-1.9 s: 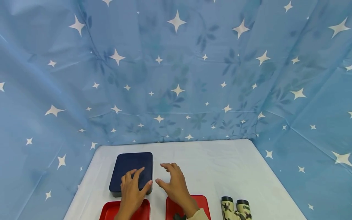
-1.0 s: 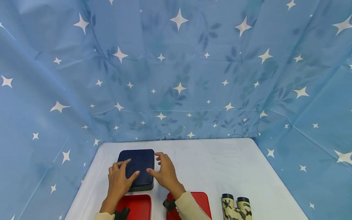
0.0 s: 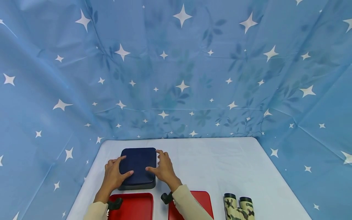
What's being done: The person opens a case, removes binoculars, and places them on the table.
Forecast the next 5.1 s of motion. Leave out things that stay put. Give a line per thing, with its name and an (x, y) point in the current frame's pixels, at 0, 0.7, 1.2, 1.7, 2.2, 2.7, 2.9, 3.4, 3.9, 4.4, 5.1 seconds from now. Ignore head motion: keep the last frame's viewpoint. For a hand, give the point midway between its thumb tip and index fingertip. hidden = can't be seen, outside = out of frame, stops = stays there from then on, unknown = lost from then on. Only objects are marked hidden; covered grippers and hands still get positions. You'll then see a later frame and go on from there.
dark blue square case lid: (137, 166) (137, 165) (137, 165) (137, 165) (137, 164) (143, 161) (146, 160) (154, 159) (162, 160) (170, 160) (178, 161)
left hand: (130, 165) (129, 166) (129, 166) (129, 166) (129, 165) (134, 161) (138, 161) (147, 160) (155, 161) (162, 161) (171, 162)
right hand: (153, 160) (152, 161) (152, 162) (153, 163) (154, 162) (159, 160) (162, 159) (170, 159) (178, 159) (186, 160) (195, 161)

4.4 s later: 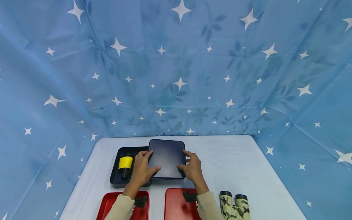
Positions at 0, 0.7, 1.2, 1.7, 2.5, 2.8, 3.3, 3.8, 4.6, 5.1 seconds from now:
dark blue square case lid: (167, 158) (175, 159) (180, 160) (182, 162) (181, 163) stops
left hand: (159, 159) (168, 160) (173, 162) (175, 163) (175, 165) (175, 165) (175, 166) (175, 166) (172, 158) (159, 155)
right hand: (183, 159) (191, 159) (196, 161) (198, 162) (197, 164) (197, 164) (197, 165) (197, 165) (181, 155) (170, 152)

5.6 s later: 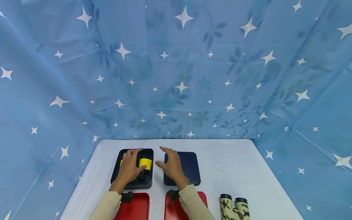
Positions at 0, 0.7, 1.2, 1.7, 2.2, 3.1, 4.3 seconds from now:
left hand: (146, 158) (131, 160) (130, 162) (132, 164) (133, 165) (132, 165) (129, 168)
right hand: (160, 155) (149, 158) (144, 160) (142, 163) (143, 165) stops

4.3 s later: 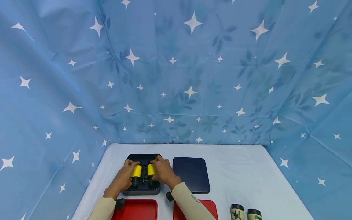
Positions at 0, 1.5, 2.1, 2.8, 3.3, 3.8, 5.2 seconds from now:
yellow and black binoculars: (144, 172) (150, 168) (158, 166) (173, 167) (182, 169) (190, 169) (207, 170)
left hand: (137, 172) (143, 167) (150, 165) (165, 166) (176, 168) (183, 167) (201, 166)
right hand: (153, 170) (161, 165) (169, 163) (184, 164) (195, 166) (203, 167) (221, 168)

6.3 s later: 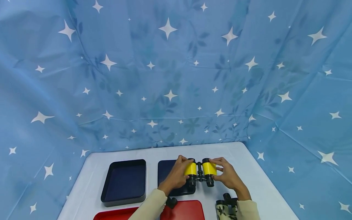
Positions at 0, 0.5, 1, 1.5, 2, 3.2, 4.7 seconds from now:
yellow and black binoculars: (200, 171) (202, 172) (206, 173) (207, 174) (208, 174) stops
left hand: (194, 169) (198, 169) (201, 170) (203, 171) (204, 171) (207, 172) (199, 170)
right hand: (213, 169) (216, 170) (220, 171) (221, 172) (222, 173) (225, 174) (216, 168)

